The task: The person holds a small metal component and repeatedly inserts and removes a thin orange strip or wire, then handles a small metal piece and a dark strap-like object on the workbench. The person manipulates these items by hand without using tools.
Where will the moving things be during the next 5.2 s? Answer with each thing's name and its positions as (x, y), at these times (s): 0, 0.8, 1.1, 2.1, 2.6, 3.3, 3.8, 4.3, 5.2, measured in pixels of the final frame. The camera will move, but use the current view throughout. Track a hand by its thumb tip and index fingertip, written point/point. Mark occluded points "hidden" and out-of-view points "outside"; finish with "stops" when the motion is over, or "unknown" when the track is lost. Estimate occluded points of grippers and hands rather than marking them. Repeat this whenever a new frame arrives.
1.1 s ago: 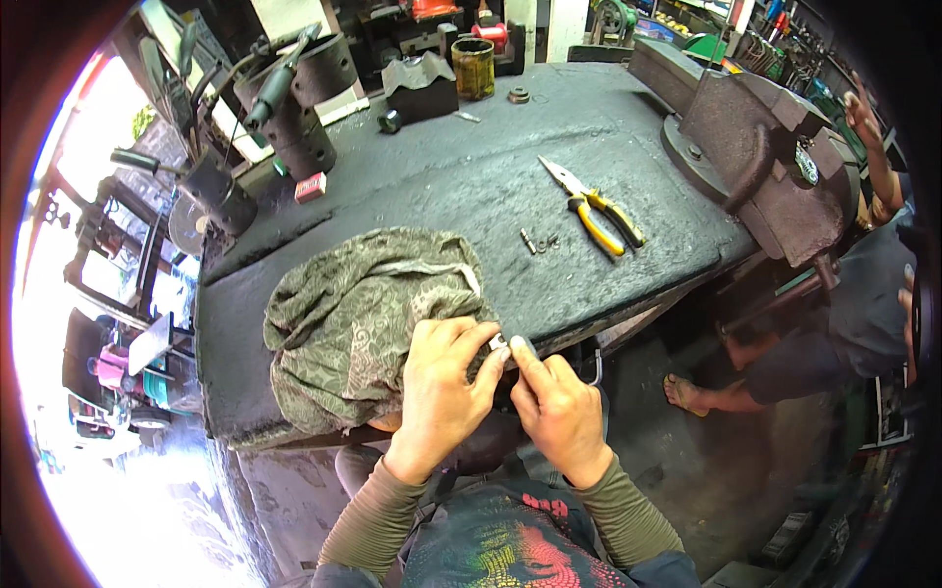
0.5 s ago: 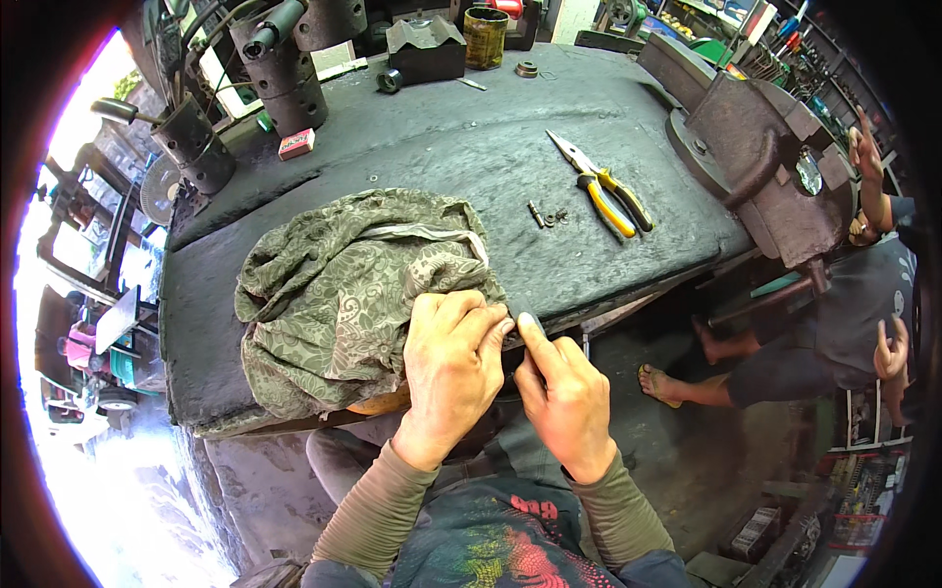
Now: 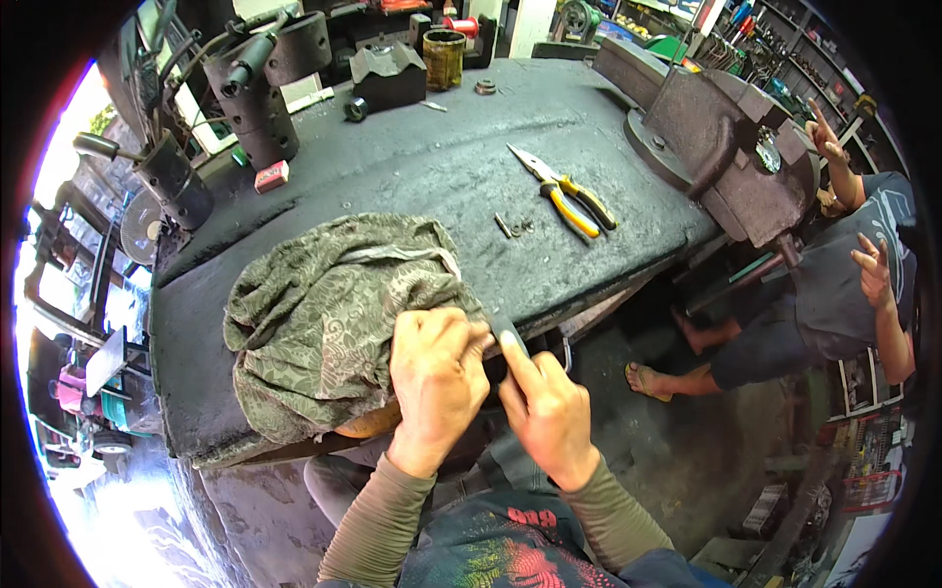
dark gray sandpaper strip: (503, 329) (501, 332) (502, 330) (502, 331) (500, 330) (469, 315) (494, 329) (523, 345) (528, 378)
left hand: (478, 342)/(480, 332) (478, 331)/(475, 322) (478, 331)/(475, 322) (476, 333)/(474, 325) (468, 335)/(468, 330) (465, 325)/(459, 323) (466, 328)/(462, 325) (482, 326)/(474, 323) (509, 342)/(505, 336)
right hand: (501, 372)/(504, 328) (498, 366)/(500, 325) (493, 363)/(495, 320) (494, 365)/(497, 320) (491, 371)/(495, 324) (463, 355)/(469, 314) (480, 358)/(481, 320) (514, 360)/(516, 322) (514, 387)/(524, 349)

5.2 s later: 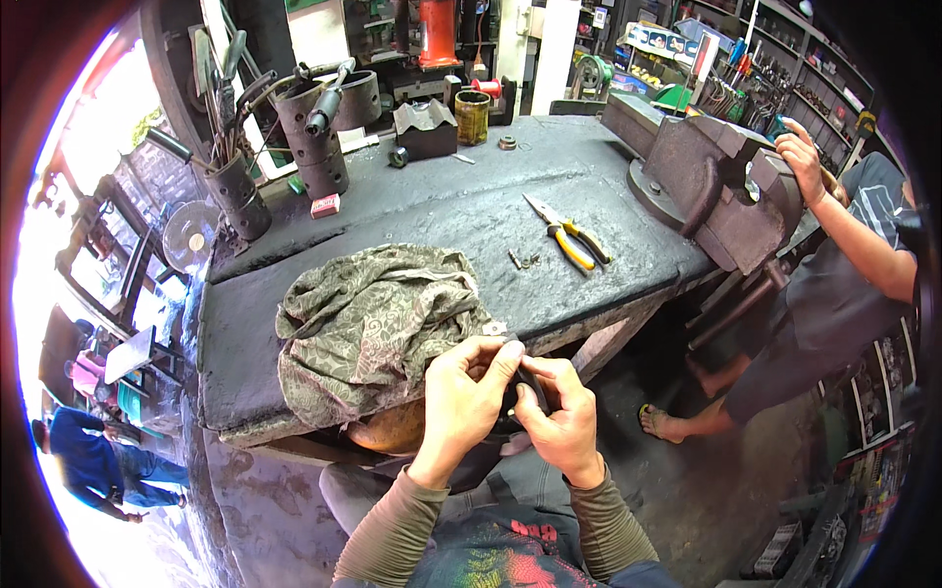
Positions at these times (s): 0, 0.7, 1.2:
dark gray sandpaper strip: (530, 382) (507, 407) (501, 419)
left hand: (514, 349)/(512, 347) (485, 366)/(494, 364) (480, 376)/(489, 372)
right hand: (517, 390)/(527, 357) (523, 425)/(520, 431) (521, 431)/(506, 418)

